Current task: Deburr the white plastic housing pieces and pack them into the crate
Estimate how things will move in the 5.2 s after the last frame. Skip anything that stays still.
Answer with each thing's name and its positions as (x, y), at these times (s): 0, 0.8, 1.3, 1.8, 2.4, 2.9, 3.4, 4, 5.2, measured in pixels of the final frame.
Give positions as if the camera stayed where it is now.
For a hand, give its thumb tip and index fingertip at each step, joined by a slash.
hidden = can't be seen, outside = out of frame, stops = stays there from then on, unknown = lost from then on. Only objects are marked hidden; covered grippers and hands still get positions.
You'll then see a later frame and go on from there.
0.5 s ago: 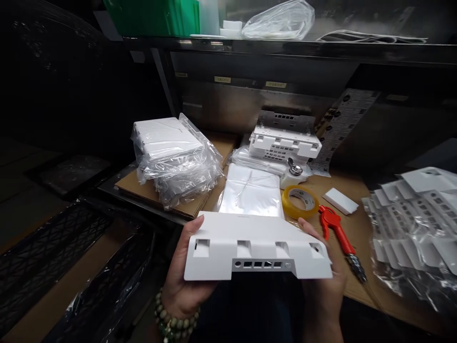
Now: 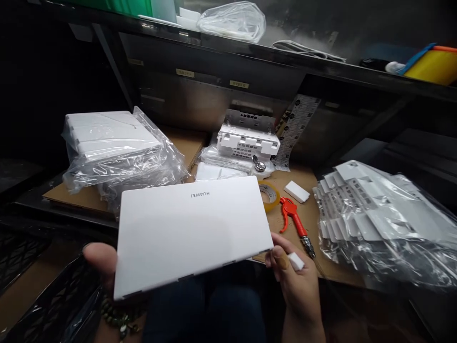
white plastic housing panel: (191, 233) (196, 239) (213, 239) (213, 228) (205, 222) (192, 210) (198, 209) (200, 218) hidden
small white sponge pad: (296, 261) (291, 254) (300, 250) (294, 237) (268, 187) (263, 162) (192, 231) (210, 215) (283, 184)
left hand: (93, 247)/(151, 223) (174, 239)/(171, 231) (197, 249)/(198, 248) (199, 243)/(199, 237) (198, 239)/(200, 231) (186, 228)/(185, 218) (189, 236)/(194, 225) (188, 242)/(195, 231) unknown
right hand: (273, 248)/(267, 234) (270, 242)/(265, 232) (278, 237)/(273, 228) (297, 230)/(290, 224) (268, 188)/(265, 183) (265, 164)/(260, 167) (198, 233)/(194, 229) (210, 224)/(206, 220) (285, 183)/(284, 183)

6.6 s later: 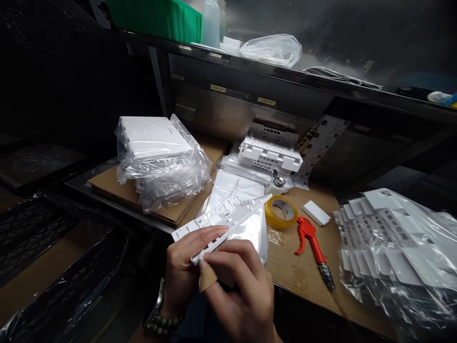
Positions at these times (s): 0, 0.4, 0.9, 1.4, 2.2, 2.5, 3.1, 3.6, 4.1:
white plastic housing panel: (227, 225) (229, 230) (243, 226) (230, 224) (208, 223) (199, 225) (208, 240) (216, 252) (218, 259)
small white sponge pad: (201, 259) (294, 209) (271, 258) (202, 280) (297, 245) (281, 244) (289, 211) (287, 210) (224, 209)
left hand: (216, 244)/(225, 233) (216, 247)/(226, 241) (191, 204)/(218, 198) (210, 209)/(226, 202) (166, 206)/(187, 196) (160, 209)/(173, 202) unknown
right hand: (213, 262)/(207, 258) (289, 214)/(287, 213) (275, 263)/(275, 256) (215, 284)/(209, 273) (301, 254)/(301, 246) (286, 252)/(282, 245) (298, 219)/(294, 212) (289, 213)/(285, 209) (235, 217)/(225, 207)

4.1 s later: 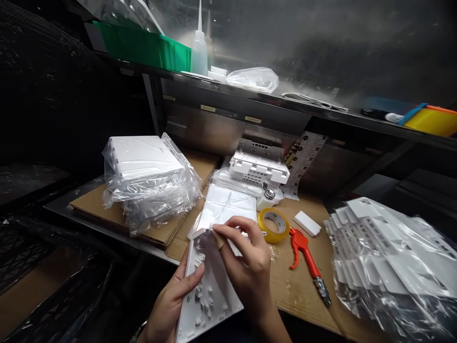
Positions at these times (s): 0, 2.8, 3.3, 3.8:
white plastic housing panel: (208, 284) hidden hidden (207, 335)
red air blow gun: (304, 252) outside (303, 309) (315, 264)
right hand: (224, 237)/(214, 228) outside (292, 301)/(284, 299) (288, 287)/(267, 280)

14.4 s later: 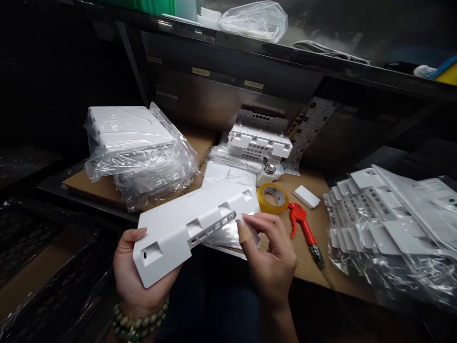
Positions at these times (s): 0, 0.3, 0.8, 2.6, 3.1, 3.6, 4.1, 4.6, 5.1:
white plastic housing panel: (196, 224) (198, 225) (206, 220) hidden (211, 225) (214, 235) (224, 231) (234, 228) (239, 214)
small white sponge pad: (239, 218) (229, 217) (236, 220) (308, 239) (288, 232) (288, 232) (307, 228) (308, 236) (273, 244)
left hand: (153, 232)/(157, 204) (155, 237)/(157, 206) (162, 229)/(173, 206) unknown
right hand: (242, 227)/(243, 219) (234, 222)/(230, 219) (239, 227)/(240, 220) (314, 232)/(315, 228) (293, 227)/(283, 223) (287, 229)/(278, 224) (310, 230)/(306, 224) (312, 234)/(307, 225) (275, 243)/(268, 234)

